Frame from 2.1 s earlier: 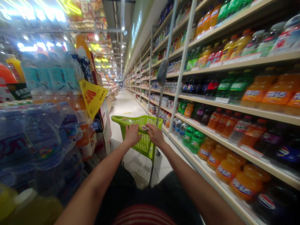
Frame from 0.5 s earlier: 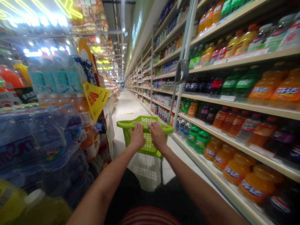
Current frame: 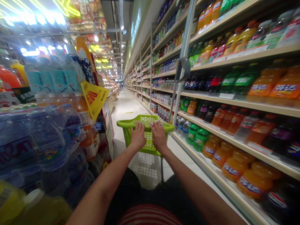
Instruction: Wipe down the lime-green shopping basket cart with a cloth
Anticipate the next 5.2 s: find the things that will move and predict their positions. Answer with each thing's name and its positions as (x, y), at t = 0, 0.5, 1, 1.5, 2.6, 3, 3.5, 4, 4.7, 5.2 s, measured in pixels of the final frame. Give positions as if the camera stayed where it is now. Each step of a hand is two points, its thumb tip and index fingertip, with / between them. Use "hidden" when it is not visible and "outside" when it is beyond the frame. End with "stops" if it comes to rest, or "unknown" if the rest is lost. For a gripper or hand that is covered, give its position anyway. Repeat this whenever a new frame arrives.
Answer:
lime-green shopping basket cart: (145, 133) (147, 133) (147, 133) (148, 133) (147, 133) (148, 133) (150, 134) stops
small white cloth: (155, 123) (154, 123) (154, 123) (152, 123) (139, 123) (140, 124) (144, 126) (134, 124) (138, 127) (134, 127)
left hand: (144, 138)/(144, 125) (142, 137)/(141, 123) (140, 137)/(139, 124) (141, 135)/(140, 123) (139, 127)/(141, 121) (137, 128)/(140, 123) (141, 130)/(145, 125) (132, 127)/(134, 124) (134, 130)/(136, 126) (132, 129)/(134, 124)
right hand: (156, 132)/(151, 125) (155, 132)/(150, 125) (155, 132)/(149, 124) (156, 130)/(151, 122) (154, 129)/(155, 122) (154, 130)/(154, 124) (160, 133)/(159, 126) (162, 134)/(161, 126) (168, 133)/(166, 128) (167, 134)/(164, 128)

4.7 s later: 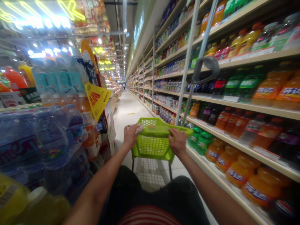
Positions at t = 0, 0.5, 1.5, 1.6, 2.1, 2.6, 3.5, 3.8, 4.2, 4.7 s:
small white cloth: (139, 128) (136, 128) (133, 126) (130, 126) (137, 129) (141, 130) (129, 128) (132, 128) (137, 129) (137, 129)
left hand: (135, 132)/(138, 127) (134, 130)/(136, 126) (131, 134)/(132, 126) (131, 132)/(131, 127) (133, 132)/(136, 128) (137, 134)/(140, 131) (128, 131)/(130, 127) (131, 132)/(134, 128) stops

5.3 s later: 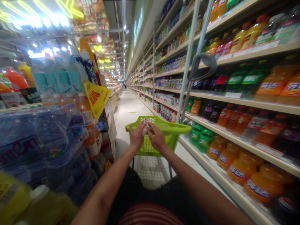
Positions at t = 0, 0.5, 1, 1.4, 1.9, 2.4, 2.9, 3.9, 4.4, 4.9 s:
lime-green shopping basket cart: (154, 134) (154, 134) (154, 134) (152, 135) (149, 135) (146, 135) (145, 134) (146, 126) (143, 119) (142, 119)
small white cloth: (145, 128) (151, 121) (143, 126) (158, 127) (169, 128) (164, 128) (160, 128) (160, 121) (165, 115) (155, 115)
left hand: (143, 130)/(146, 124) (154, 130)/(145, 116) (135, 135)/(137, 126) (139, 135)/(139, 124) (139, 136)/(141, 125) (142, 138)/(144, 126) (149, 139)/(150, 127) (151, 132)/(152, 122) (145, 124)/(144, 117) (146, 125)/(145, 117)
right hand: (149, 131)/(148, 122) (147, 125)/(151, 116) (146, 131)/(140, 126) (159, 131)/(155, 125) (170, 132)/(164, 125) (167, 132)/(161, 126) (164, 134)/(157, 128) (161, 126)/(158, 121) (167, 120)/(164, 116) (156, 120)/(153, 116)

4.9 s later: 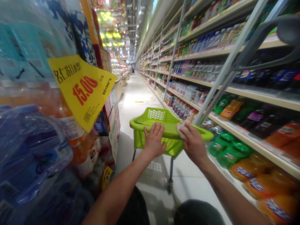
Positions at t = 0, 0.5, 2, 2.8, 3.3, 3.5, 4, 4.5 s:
lime-green shopping basket cart: (159, 131) (163, 131) (164, 131) (168, 127) (167, 128) stops
small white cloth: (183, 128) (182, 128) (187, 131) (196, 129) (188, 126) (177, 125) (201, 129) (211, 131)
left hand: (165, 142)/(164, 128) (166, 141)/(166, 127) (166, 137)/(164, 125) (159, 136)/(159, 124) (157, 136)/(157, 125) (158, 136)/(158, 124) (166, 138)/(166, 126) (174, 144)/(177, 131)
right hand: (184, 137)/(179, 129) (184, 137)/(179, 129) (186, 139)/(183, 130) (195, 138)/(191, 128) (187, 134)/(182, 127) (179, 134)/(173, 126) (201, 138)/(194, 129) (212, 140)/(205, 130)

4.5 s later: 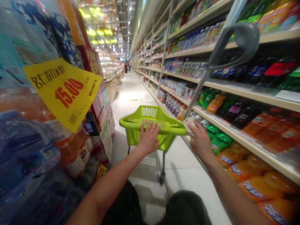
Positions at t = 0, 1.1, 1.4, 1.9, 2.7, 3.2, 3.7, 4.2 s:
small white cloth: (189, 126) (176, 121) (163, 120) (151, 121) (165, 117) (163, 118) (153, 117) (147, 120)
left hand: (157, 140)/(159, 127) (157, 135)/(157, 121) (152, 135)/(151, 120) (146, 135)/(145, 120) (142, 135)/(141, 121) (138, 134)/(136, 121) (136, 135)/(135, 122) (144, 132)/(146, 119)
right hand: (190, 134)/(184, 125) (174, 130)/(172, 121) (164, 130)/(160, 122) (155, 131)/(148, 123) (164, 126)/(160, 118) (163, 126)/(159, 118) (156, 127)/(150, 119) (148, 130)/(149, 116)

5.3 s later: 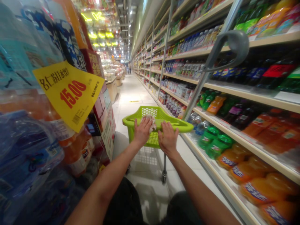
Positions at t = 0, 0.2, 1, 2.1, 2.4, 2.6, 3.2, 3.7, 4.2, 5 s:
lime-green shopping basket cart: (152, 126) (152, 126) (152, 126) (153, 127) (153, 127) (154, 128) (157, 131) (155, 138) (155, 139) (153, 135)
small white cloth: (150, 123) (153, 124) (146, 120) (140, 123) (148, 125) (142, 121) (158, 131) (159, 140) (154, 138) (171, 134)
left hand: (148, 129)/(152, 121) (153, 130)/(157, 123) (141, 128)/(146, 121) (135, 129)/(140, 122) (139, 130)/(146, 123) (139, 127)/(143, 121) (152, 135)/(157, 130) (153, 147)/(159, 138) (152, 143)/(157, 135) (164, 140)/(170, 133)
right hand: (160, 131)/(160, 123) (160, 132)/(160, 123) (163, 133)/(162, 125) (164, 134)/(162, 126) (163, 134)/(162, 126) (165, 135)/(163, 127) (178, 133)/(177, 125) (175, 142)/(169, 134) (184, 141)/(178, 133) (186, 143)/(183, 135)

